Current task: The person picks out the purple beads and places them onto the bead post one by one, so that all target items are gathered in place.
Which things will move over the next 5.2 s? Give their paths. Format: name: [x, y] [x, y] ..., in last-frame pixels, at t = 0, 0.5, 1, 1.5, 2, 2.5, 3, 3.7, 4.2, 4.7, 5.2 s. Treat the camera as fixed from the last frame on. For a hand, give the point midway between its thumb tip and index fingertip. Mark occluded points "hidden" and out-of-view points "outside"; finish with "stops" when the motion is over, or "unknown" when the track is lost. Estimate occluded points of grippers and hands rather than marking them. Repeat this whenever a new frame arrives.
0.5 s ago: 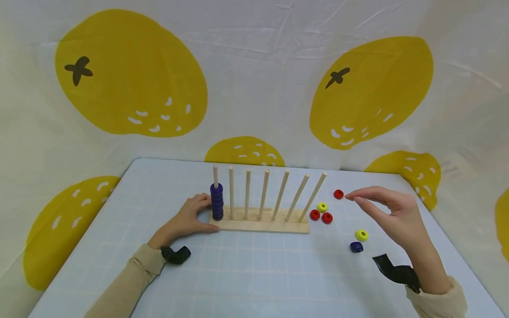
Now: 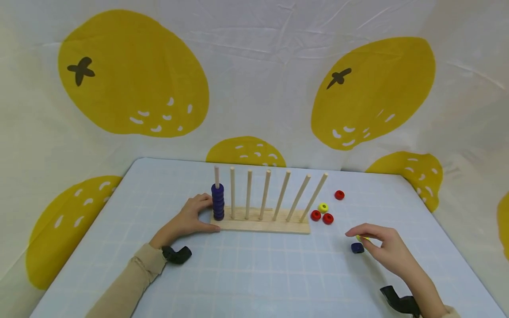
purple bead: [358, 248] [360, 255] [360, 259] [357, 256] [356, 248] [354, 235] [347, 218] [330, 195] [315, 176] [295, 161] [271, 145]
right hand: [355, 239] [361, 256] [359, 265] [356, 262] [355, 253] [353, 241] [346, 226] [331, 203] [315, 184] [294, 168] [269, 149]

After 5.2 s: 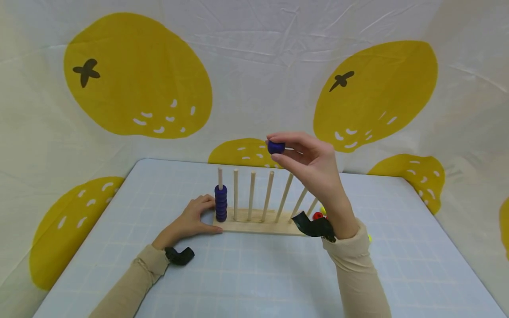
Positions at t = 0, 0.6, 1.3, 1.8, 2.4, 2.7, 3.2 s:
purple bead: [276, 147] [245, 147] [226, 158] [222, 165] [221, 174] [220, 174] [221, 184]
right hand: [273, 151] [240, 151] [222, 160] [217, 168] [216, 175] [216, 175] [220, 165]

